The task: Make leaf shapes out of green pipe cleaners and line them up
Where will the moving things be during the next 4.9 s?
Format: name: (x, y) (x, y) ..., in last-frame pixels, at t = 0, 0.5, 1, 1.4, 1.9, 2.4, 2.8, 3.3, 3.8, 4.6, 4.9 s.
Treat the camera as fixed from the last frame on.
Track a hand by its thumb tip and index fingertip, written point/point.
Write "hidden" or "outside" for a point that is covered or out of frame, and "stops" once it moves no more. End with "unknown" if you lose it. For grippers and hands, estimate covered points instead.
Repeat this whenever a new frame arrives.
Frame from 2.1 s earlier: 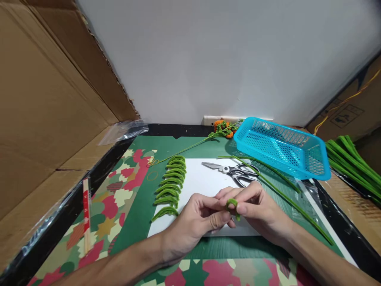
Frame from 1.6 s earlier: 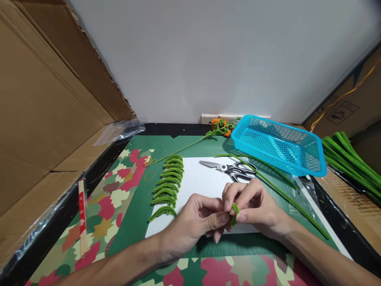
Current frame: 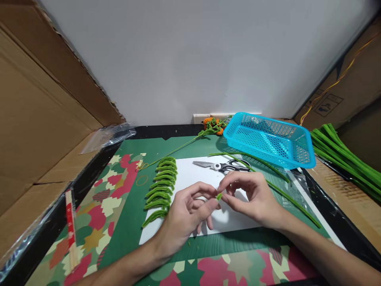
short green pipe cleaner piece: (219, 196) (212, 196) (213, 193) (213, 189) (214, 196) (214, 197) (214, 198) (213, 196) (214, 197) (217, 193) (216, 193)
left hand: (221, 199)/(219, 198) (218, 193)/(215, 196) (213, 184)/(214, 194) (212, 184)/(210, 189) (213, 188)/(208, 204) (215, 193)/(207, 206) (213, 190)/(205, 207) (212, 189)/(206, 205) (213, 191)/(206, 207) (217, 196)/(215, 203) (216, 196)/(214, 202)
right hand: (221, 197)/(218, 193) (217, 201)/(211, 193) (222, 199)/(218, 198) (221, 200)/(217, 200) (222, 203)/(217, 207) (226, 200)/(221, 208) (224, 203)/(220, 210) (225, 201)/(219, 207) (226, 202)/(223, 213) (218, 197)/(214, 188) (214, 195)/(216, 205)

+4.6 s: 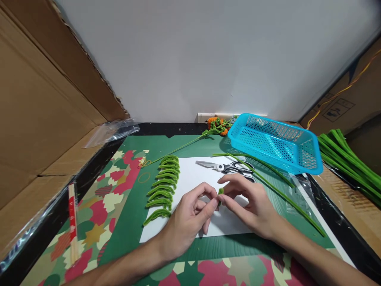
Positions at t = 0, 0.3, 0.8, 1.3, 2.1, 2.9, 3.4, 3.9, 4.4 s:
short green pipe cleaner piece: (220, 194) (219, 193) (220, 198) (215, 195) (215, 191) (216, 193) (215, 194) stops
left hand: (220, 197)/(217, 203) (219, 197)/(217, 203) (222, 201)/(218, 205) (216, 193)/(213, 200) (216, 190)/(211, 197) (220, 194)/(214, 203) (219, 194)/(212, 201) (217, 193)/(213, 198) (213, 187)/(210, 199)
right hand: (221, 198)/(218, 189) (217, 196)/(218, 206) (218, 196)/(221, 201) (216, 199)/(222, 201) (217, 196)/(218, 202) (225, 193)/(219, 192) (216, 196)/(219, 203) (213, 199)/(216, 203) (223, 196)/(212, 192)

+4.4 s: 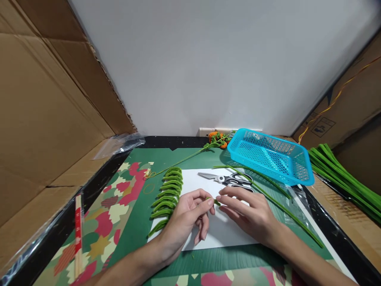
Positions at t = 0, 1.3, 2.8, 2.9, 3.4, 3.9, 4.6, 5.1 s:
left hand: (217, 196)/(215, 208) (220, 204)/(214, 211) (220, 200)/(216, 216) (220, 201)/(217, 218) (216, 211)/(217, 214) (223, 208)/(219, 214) (225, 218)/(218, 223) (218, 210)/(214, 217)
right hand: (227, 205)/(217, 201) (219, 200)/(221, 218) (226, 208)/(226, 206) (226, 210)/(225, 208) (221, 206)/(234, 219) (226, 209)/(226, 214) (223, 204)/(225, 216) (227, 211)/(230, 219)

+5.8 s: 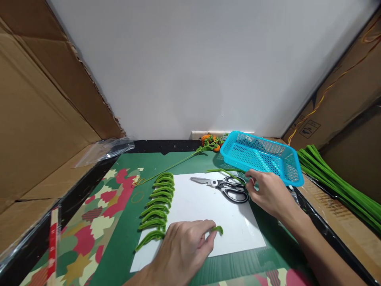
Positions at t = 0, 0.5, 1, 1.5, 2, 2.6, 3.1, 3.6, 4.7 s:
long green pipe cleaner: (255, 189) (254, 192) (253, 193) (238, 179) (236, 190) (243, 190) (240, 193) (240, 198) (261, 181)
left hand: (209, 232)/(215, 236) (210, 231)/(216, 228) (213, 227)/(221, 225) (205, 211)/(205, 213) (200, 198)/(197, 189) (201, 196)/(194, 182) (197, 194)/(195, 190) (198, 195)/(196, 192) (218, 212)/(214, 218)
right hand: (250, 180)/(245, 179) (244, 182)/(250, 189) (251, 165)/(250, 169) (235, 176)/(235, 168) (239, 190)/(225, 182) (245, 189)/(230, 182) (242, 193)/(226, 186) (241, 196)/(226, 191) (253, 185)/(258, 184)

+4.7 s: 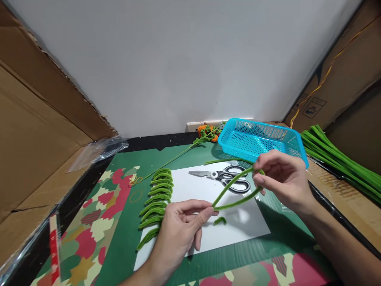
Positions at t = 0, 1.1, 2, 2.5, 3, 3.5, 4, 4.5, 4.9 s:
long green pipe cleaner: (261, 171) (257, 165) (254, 165) (253, 165) (246, 164) stops
left hand: (217, 206)/(214, 212) (227, 221)/(221, 237) (226, 222)/(228, 250) (228, 226)/(228, 252) (236, 243)/(230, 265) (232, 238)/(228, 259) (228, 233)/(221, 244) (229, 235)/(225, 255) (232, 235)/(228, 262)
right hand: (253, 177)/(258, 174) (260, 180)/(256, 168) (257, 177)/(257, 170) (257, 177)/(256, 168) (248, 173)/(250, 165) (247, 170)/(248, 163) (249, 164)/(247, 160) stops

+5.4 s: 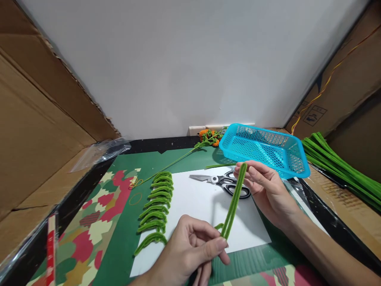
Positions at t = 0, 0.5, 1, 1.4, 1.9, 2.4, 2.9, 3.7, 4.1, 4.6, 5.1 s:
long green pipe cleaner: (245, 165) (248, 169) (250, 179) (212, 200) (207, 194) (215, 182) (227, 191) (221, 199) (220, 201) (217, 208) (215, 206)
left hand: (231, 238)/(223, 258) (218, 214)/(216, 235) (197, 197)/(208, 203) (211, 208)/(218, 206) (214, 215)/(220, 226) (200, 202)/(215, 215) (196, 200)/(211, 210) (208, 205)/(212, 200) (209, 202)/(213, 203) (215, 206)/(210, 216) (209, 201)/(208, 216)
right hand: (249, 168)/(245, 164) (246, 166)/(235, 171) (241, 178)/(238, 180) (216, 222)/(214, 203) (223, 196)/(217, 194) (233, 184)/(232, 184) (242, 179)/(241, 178) (225, 198)/(224, 199) (225, 202)/(222, 203) (222, 210)/(220, 212) (224, 207)/(224, 209)

